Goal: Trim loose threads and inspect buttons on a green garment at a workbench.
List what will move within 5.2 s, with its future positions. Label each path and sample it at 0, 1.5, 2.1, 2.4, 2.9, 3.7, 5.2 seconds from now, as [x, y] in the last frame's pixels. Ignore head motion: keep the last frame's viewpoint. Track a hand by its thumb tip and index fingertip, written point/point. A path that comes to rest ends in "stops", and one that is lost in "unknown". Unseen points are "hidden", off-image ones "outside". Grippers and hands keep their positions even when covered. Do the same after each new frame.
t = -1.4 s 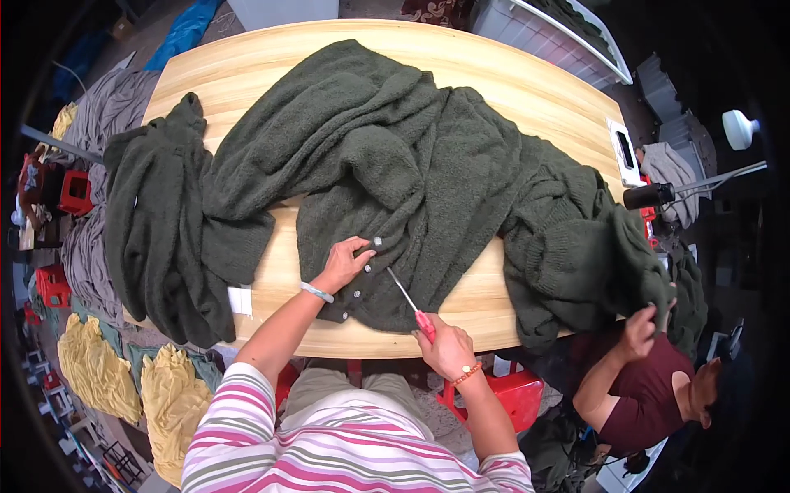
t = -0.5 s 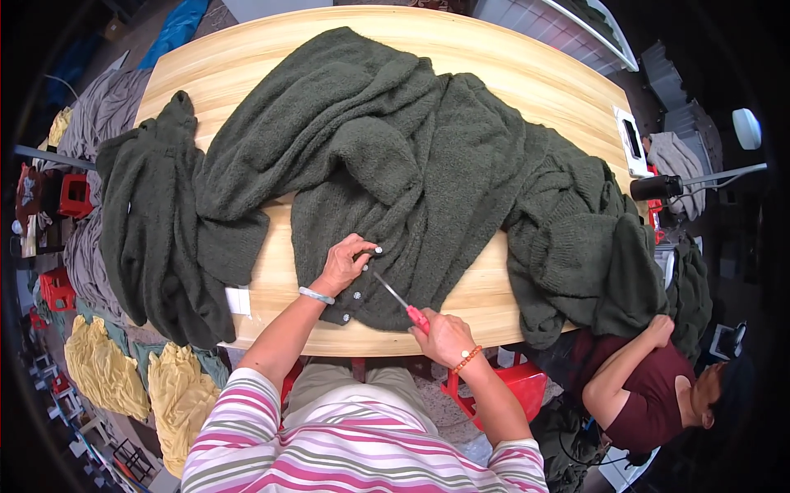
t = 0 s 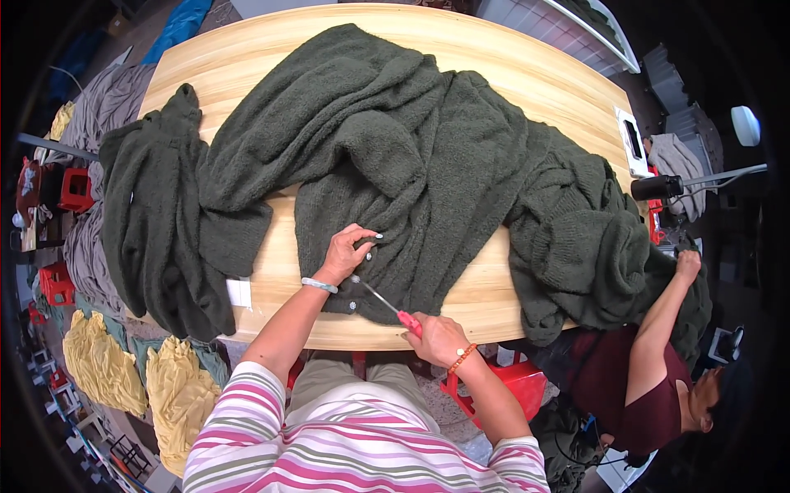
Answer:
red-handled trimming tool: [400, 314] [422, 314] [400, 327] [409, 332] [393, 351] [397, 348] [419, 308]
left hand: [369, 245]/[373, 234] [361, 273]/[357, 254] [352, 274]/[349, 270] [350, 303]/[351, 286] [347, 309]/[344, 299] [355, 310]/[354, 303] [384, 241]/[383, 232]
right hand: [410, 332]/[418, 323] [426, 334]/[431, 323] [409, 345]/[417, 337] [415, 348]/[421, 339] [403, 368]/[411, 358] [407, 365]/[417, 357] [426, 328]/[434, 324]

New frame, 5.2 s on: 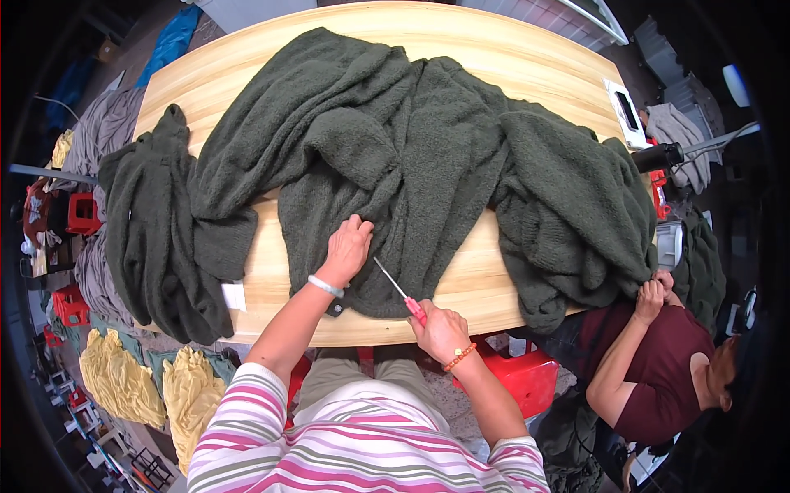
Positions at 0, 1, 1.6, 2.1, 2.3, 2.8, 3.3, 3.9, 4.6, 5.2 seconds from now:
red-handled trimming tool: [407, 299] [479, 311] [410, 332] [416, 319] [417, 317] [446, 311] [438, 297] [445, 305] [421, 316] [441, 307]
left hand: [371, 236]/[369, 227] [341, 284]/[341, 257] [361, 293]/[368, 272] [352, 295]/[360, 271] [346, 290]/[351, 268] [411, 245]/[408, 232] [403, 246]/[401, 246] [380, 279]/[379, 251] [375, 281]/[374, 258] [375, 295]/[377, 265]
right hand: [415, 320]/[424, 315] [472, 326]/[479, 321] [414, 353]/[425, 347] [421, 339]/[430, 332] [423, 336]/[430, 330] [447, 329]/[456, 324] [442, 315]/[450, 311] [446, 325]/[454, 319] [426, 333]/[436, 329] [444, 326]/[454, 320]

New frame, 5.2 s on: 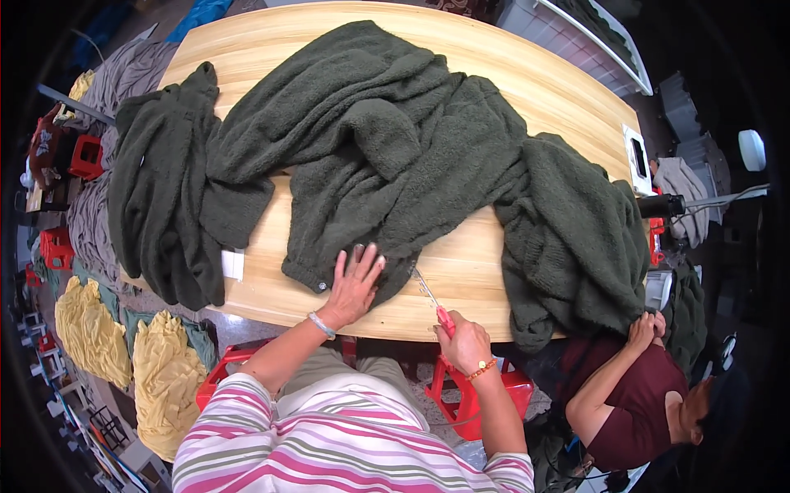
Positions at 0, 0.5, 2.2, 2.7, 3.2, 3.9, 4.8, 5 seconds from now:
red-handled trimming tool: [438, 309] [431, 322] [351, 190] [386, 182] [507, 243] [431, 302] [444, 267] [411, 268]
dark green buttoned cardigan: [405, 210] [397, 209] [153, 201] [181, 192] stops
dark green buttoned cardigan: [342, 101] [342, 101] [331, 135] [355, 149] [350, 253] [407, 200] [416, 187] [417, 184]
left hand: [373, 288]/[382, 259] [380, 292]/[391, 270] [175, 149]/[158, 108] [280, 201]/[281, 189] [240, 180]/[261, 177] [344, 257]/[341, 240] [357, 169]/[357, 163] [369, 175]/[372, 175]
right hand: [439, 328]/[448, 324] [428, 346]/[441, 341] [347, 214]/[351, 187] [392, 198]/[395, 183] [496, 271]/[498, 260] [420, 325]/[444, 300] [438, 286]/[446, 268] [411, 287]/[420, 269]

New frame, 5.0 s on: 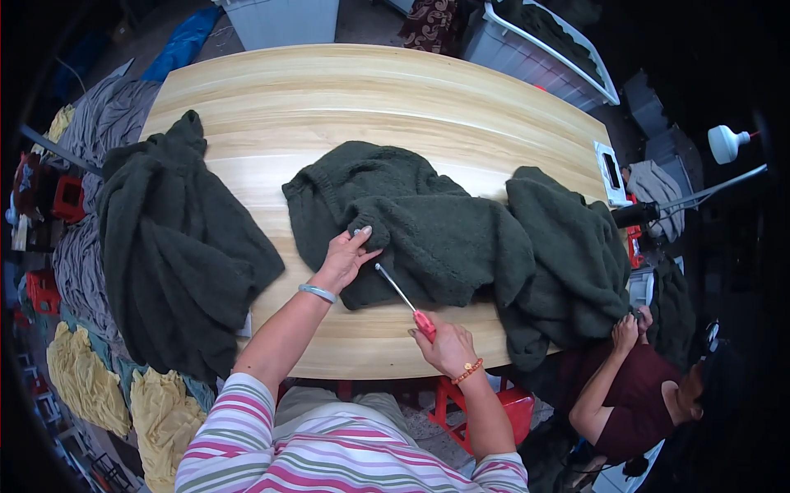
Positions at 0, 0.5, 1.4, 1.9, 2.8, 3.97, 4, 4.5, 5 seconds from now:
red-handled trimming tool: [416, 313] [422, 303] [442, 315] [435, 350] [451, 360] [441, 347] [444, 342] [442, 326] [457, 308]
dark green buttoned cardigan: [407, 228] [405, 228] [407, 229] [417, 235] [414, 250] [440, 259] [439, 255] [395, 220] [413, 261]
left hand: [366, 229]/[369, 228] [375, 247]/[376, 244] [395, 290]/[389, 282] [402, 275]/[404, 270] [412, 298]/[406, 277] [396, 220]/[405, 217] [386, 182]/[399, 179] [347, 319]/[359, 301] [364, 342]/[379, 328]
right hand: [418, 331]/[424, 313] [420, 321]/[428, 312] [436, 333]/[442, 321] [437, 368]/[444, 357] [452, 376]/[459, 370] [442, 367]/[448, 358] [443, 364]/[448, 354] [443, 346]/[448, 335] [444, 335]/[458, 307]

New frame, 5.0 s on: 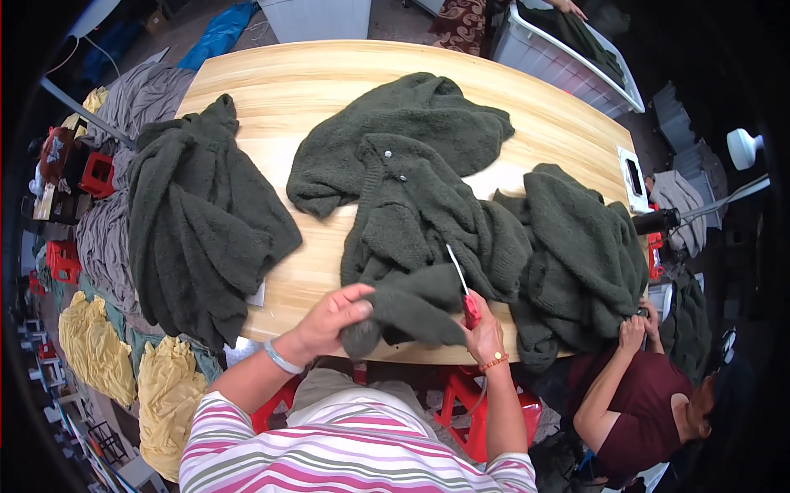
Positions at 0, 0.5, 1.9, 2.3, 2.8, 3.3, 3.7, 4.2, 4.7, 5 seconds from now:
red-handled trimming tool: [467, 295] [434, 308] [450, 341] [440, 337] [426, 336] [417, 337] [412, 333] [407, 340] [388, 334] [374, 348]
left hand: [366, 310]/[383, 299] [414, 345]/[425, 327] [409, 295]/[408, 285] [405, 293]/[402, 285] [381, 304]/[374, 288] [384, 289]/[375, 301] [376, 287]/[367, 297] [342, 301]/[341, 297] [341, 303]/[339, 304] [341, 289]/[344, 292]
right hand: [451, 320]/[467, 293] [423, 340]/[421, 312] [449, 358]/[457, 347] [439, 355]/[449, 349] [428, 355]/[437, 347] [416, 358]/[427, 353] [414, 354]/[424, 347] [411, 357]/[419, 349] [391, 355]/[402, 350] [381, 366]/[392, 359]

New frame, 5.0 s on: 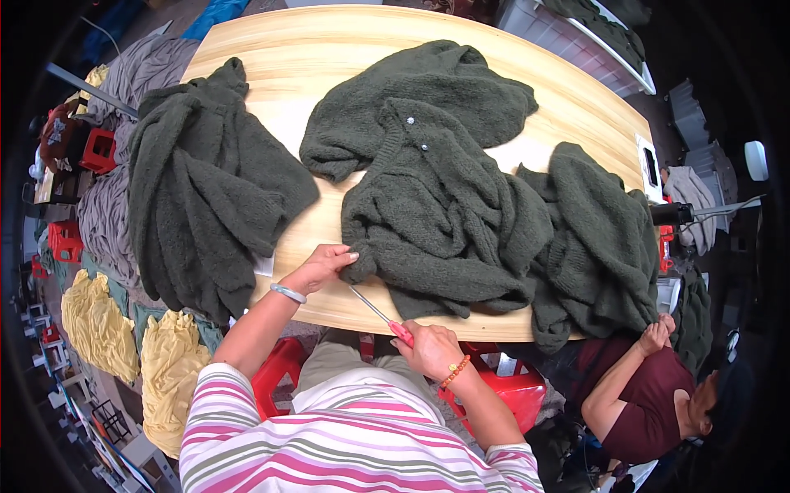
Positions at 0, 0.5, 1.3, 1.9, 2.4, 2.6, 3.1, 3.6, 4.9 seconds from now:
red-handled trimming tool: [390, 323] [404, 315] [442, 326] [428, 314] [405, 323] [407, 314] [425, 316] hidden [519, 307]
dark green buttoned cardigan: [441, 213] [439, 215] [437, 216] [438, 215] [438, 215] [438, 213] [451, 217] [595, 247] [594, 234]
dark green buttoned cardigan: [417, 86] [417, 86] [417, 86] [417, 86] [417, 86] [417, 86] [417, 86] [417, 86] [418, 204]
left hand: [357, 259]/[359, 262] [357, 265]/[361, 268] [397, 299]/[416, 276] unknown
right hand: [397, 343]/[409, 335] [410, 334]/[421, 328] [444, 342]/[455, 341] [435, 333]/[444, 332] [413, 338]/[424, 334] [415, 330]/[425, 327] [430, 334]/[439, 328] [610, 299]/[625, 290] [511, 323]/[520, 307]

